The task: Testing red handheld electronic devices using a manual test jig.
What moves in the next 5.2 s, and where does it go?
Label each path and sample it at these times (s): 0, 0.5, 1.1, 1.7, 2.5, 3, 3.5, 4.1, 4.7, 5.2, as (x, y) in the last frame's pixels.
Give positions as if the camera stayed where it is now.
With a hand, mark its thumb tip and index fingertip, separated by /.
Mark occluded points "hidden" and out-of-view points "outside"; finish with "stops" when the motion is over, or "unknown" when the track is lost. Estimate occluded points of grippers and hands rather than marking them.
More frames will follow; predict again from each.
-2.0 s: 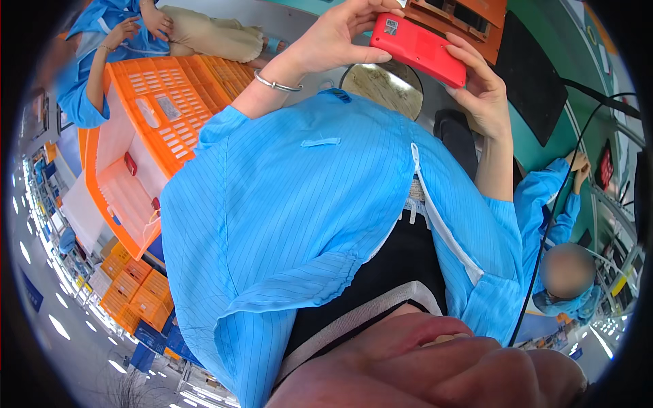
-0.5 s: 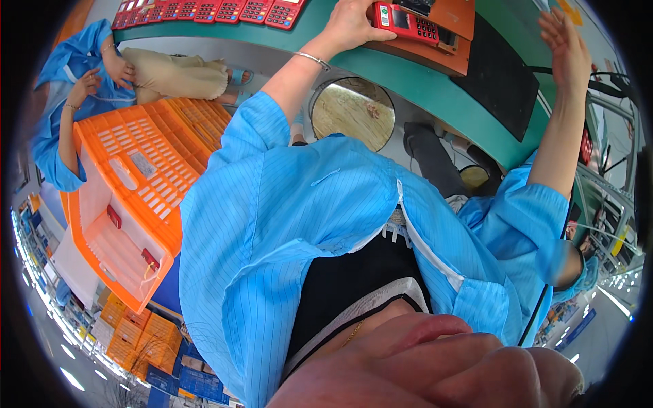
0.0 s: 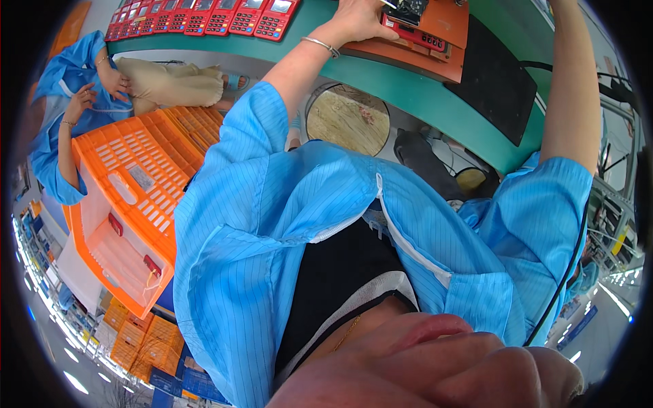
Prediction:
round wooden-top stool: (347, 121) (347, 121) (347, 121) (347, 121) (345, 121) (342, 143) (326, 130) (336, 142) (326, 137) hidden
left hand: (395, 37)/(387, 7) (336, 52)/(318, 31) (304, 73)/(297, 59) (295, 32)/(283, 18) (331, 110)/(314, 87) (307, 147)/(295, 141) (319, 134)/(320, 126) (326, 128)/(328, 118) (305, 141)/(295, 116) (290, 138)/(286, 132)

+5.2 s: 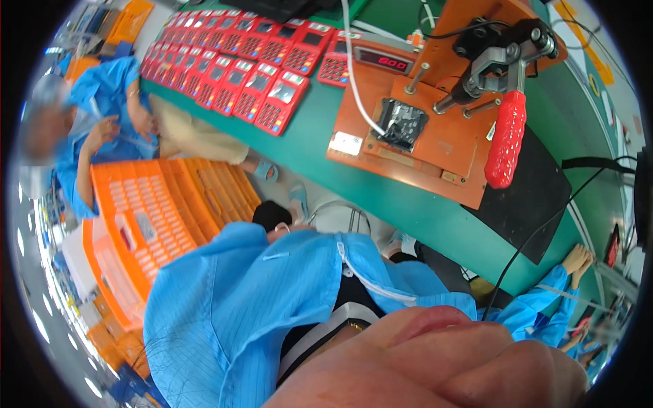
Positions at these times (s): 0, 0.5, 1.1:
red handheld keypad device: (281, 103) (281, 103) (285, 89)
red-handled test jig clamp lever: (505, 139) (505, 139) (503, 85)
left hand: (301, 221)/(299, 212) (291, 109)/(282, 93) (319, 87)/(308, 74)
right hand: (483, 251)/(491, 241) (416, 267)/(413, 254) (474, 135)/(484, 106)

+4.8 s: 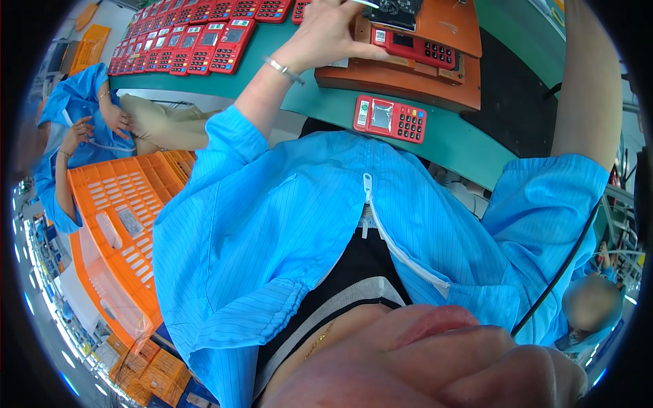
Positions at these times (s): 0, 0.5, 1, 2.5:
red handheld keypad device: (232, 46) (232, 46) (236, 44) (242, 68)
left hand: (375, 50)/outside (248, 59)/(231, 45) (276, 47)/(258, 25) (221, 47)/(219, 46)

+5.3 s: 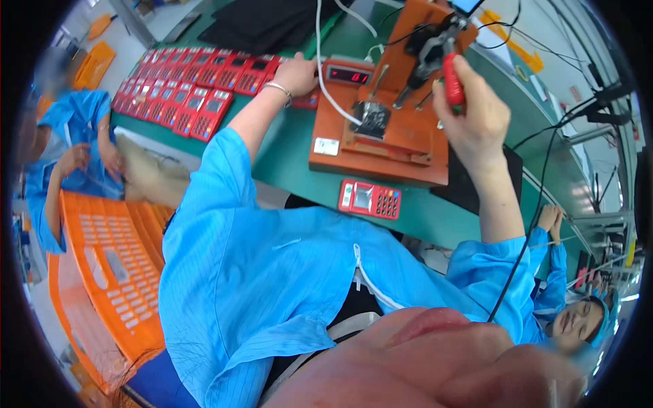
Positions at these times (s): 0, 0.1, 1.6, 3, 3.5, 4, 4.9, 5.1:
red handheld keypad device: hidden hidden (391, 134) (479, 177) (506, 180) stops
red handheld keypad device: (305, 94) (307, 92) (264, 146) (393, 132) stops
left hand: (316, 76)/(311, 66) (317, 73)/(313, 68) (251, 149)/(251, 118) (370, 141)/(363, 116) (377, 143)/(370, 102) (372, 141)/(361, 101) (372, 137)/(358, 90) (374, 139)/(361, 90)
right hand: (441, 82)/(455, 59) (440, 89)/(457, 60) (513, 102)/(511, 90) (472, 192)/(495, 190) unknown

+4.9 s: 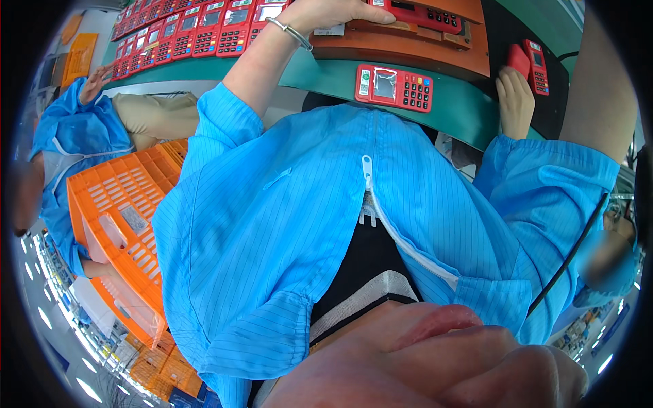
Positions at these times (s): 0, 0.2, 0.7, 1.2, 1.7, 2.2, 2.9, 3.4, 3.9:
red handheld keypad device: (264, 22) (264, 22) (264, 22) (264, 22) (264, 22) (264, 22) (264, 22) (264, 22) (278, 18)
left hand: (388, 17)/outside (391, 18)/outside (390, 18)/outside (411, 73)/(429, 42) (448, 79)/(457, 21) (424, 106)/(445, 71) (297, 81)/(292, 64) (285, 32)/(273, 10) (299, 26)/outside
right hand: (501, 80)/(498, 69) (536, 82)/(534, 68) (533, 90)/(532, 75) (506, 80)/(500, 68) (525, 26)/(526, 19) unknown

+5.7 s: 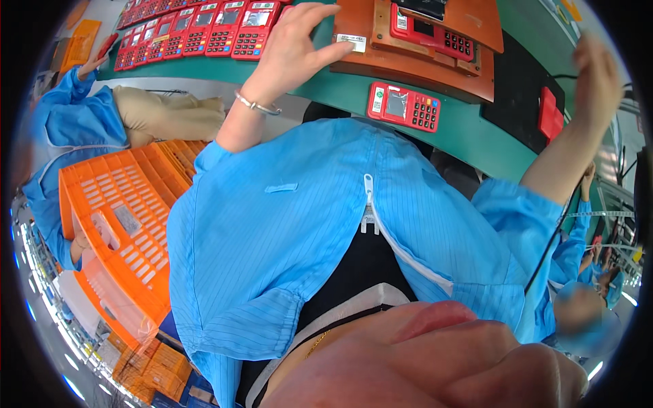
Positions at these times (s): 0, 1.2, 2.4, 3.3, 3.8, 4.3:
red handheld keypad device: (433, 35) (504, 124) (465, 131) (471, 138) stops
red handheld keypad device: (255, 30) (299, 30) (294, 58) (385, 47) (439, 41) (441, 47)
left hand: (347, 45)/(337, 7) (306, 48)/(292, 19) (288, 10)/outside (344, 69)/(340, 17) (413, 46)/outside (411, 52)/(408, 13)
right hand: (565, 52)/(560, 45) (528, 149)/(502, 133) (471, 154)/(499, 128) (522, 87)/(495, 65) unknown

